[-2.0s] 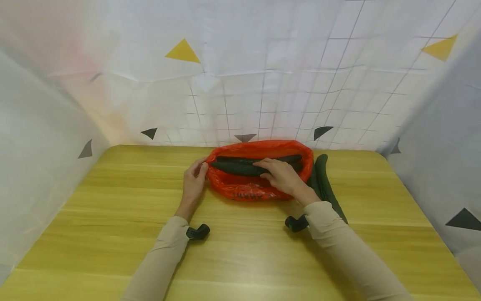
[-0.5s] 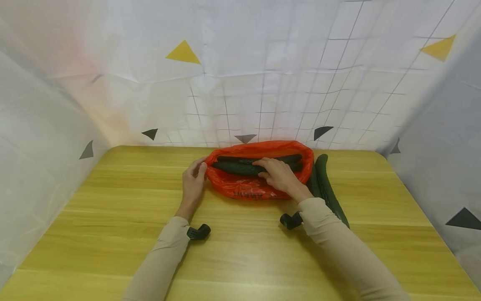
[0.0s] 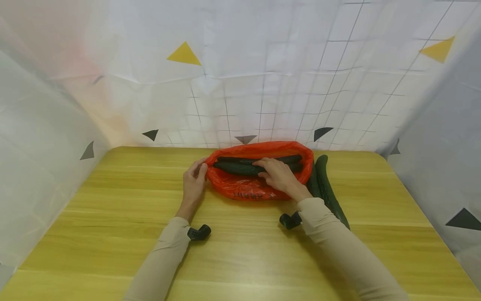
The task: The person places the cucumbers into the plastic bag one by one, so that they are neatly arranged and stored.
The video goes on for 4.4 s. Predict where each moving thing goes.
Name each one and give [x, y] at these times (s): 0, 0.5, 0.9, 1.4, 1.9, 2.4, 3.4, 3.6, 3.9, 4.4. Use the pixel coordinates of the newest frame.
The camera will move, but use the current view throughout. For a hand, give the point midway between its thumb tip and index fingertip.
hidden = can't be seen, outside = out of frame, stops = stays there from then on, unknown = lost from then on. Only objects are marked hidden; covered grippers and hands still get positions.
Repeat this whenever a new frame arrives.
right hand: [261, 169] [260, 170] [260, 171] [261, 170] [266, 169] [272, 168] [286, 170] [289, 170] [297, 171] [314, 171]

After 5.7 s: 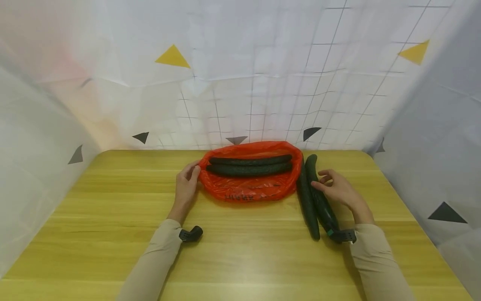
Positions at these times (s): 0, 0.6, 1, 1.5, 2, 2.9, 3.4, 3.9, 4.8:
curved dark green cucumber: [318, 195] [319, 195] [318, 195] [321, 196] [324, 194] [334, 180] [332, 167] [335, 153] [329, 147]
right hand: [320, 178] [319, 181] [319, 181] [321, 181] [326, 177] [338, 166] [339, 156] [341, 148] [339, 143]

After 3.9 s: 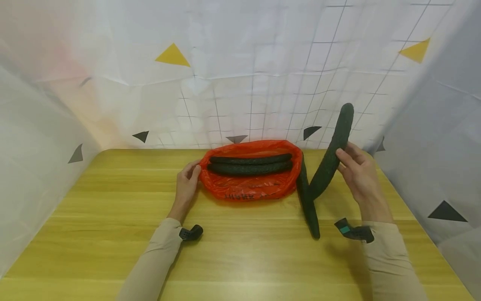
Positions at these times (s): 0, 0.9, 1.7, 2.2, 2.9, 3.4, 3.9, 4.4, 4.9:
curved dark green cucumber: [335, 152] [331, 145] [324, 143] [318, 141] [301, 140] [289, 143] [274, 149] [263, 156] [254, 160]
right hand: [342, 147] [340, 142] [329, 143] [321, 145] [303, 151] [295, 156] [284, 160] [276, 164] [269, 168]

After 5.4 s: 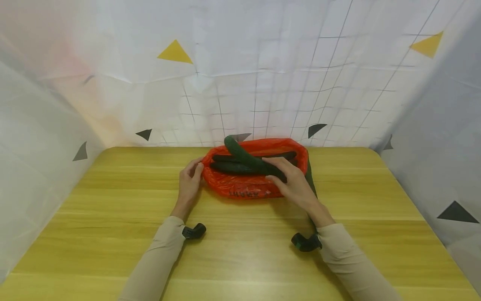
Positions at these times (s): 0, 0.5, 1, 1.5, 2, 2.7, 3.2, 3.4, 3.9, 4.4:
curved dark green cucumber: [253, 163] [250, 168] [249, 171] [249, 175] [250, 177] [253, 182] [255, 184] stops
right hand: [270, 169] [266, 172] [263, 174] [262, 177] [262, 178] [261, 183] [261, 185] [261, 185] [263, 185] [274, 185]

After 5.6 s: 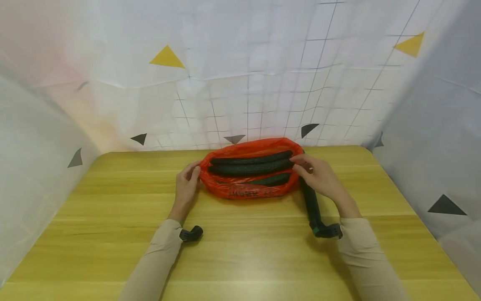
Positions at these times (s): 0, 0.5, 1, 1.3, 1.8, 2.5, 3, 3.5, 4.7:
long dark green cucumber: [310, 195] [310, 195] [310, 195] [310, 192] [311, 192] [312, 191] [316, 184] [322, 172] [330, 158]
right hand: [297, 165] [314, 163] [312, 174] [309, 178] [310, 178] [312, 177] [318, 168] [325, 156] [339, 141]

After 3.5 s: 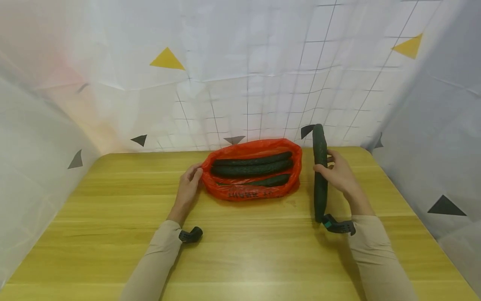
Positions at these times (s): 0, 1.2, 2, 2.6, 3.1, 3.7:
long dark green cucumber: [321, 172] [328, 158] [337, 135] [342, 133] [335, 134] [328, 134]
right hand: [325, 157] [338, 142] [342, 134] [348, 132] [340, 134] [329, 136]

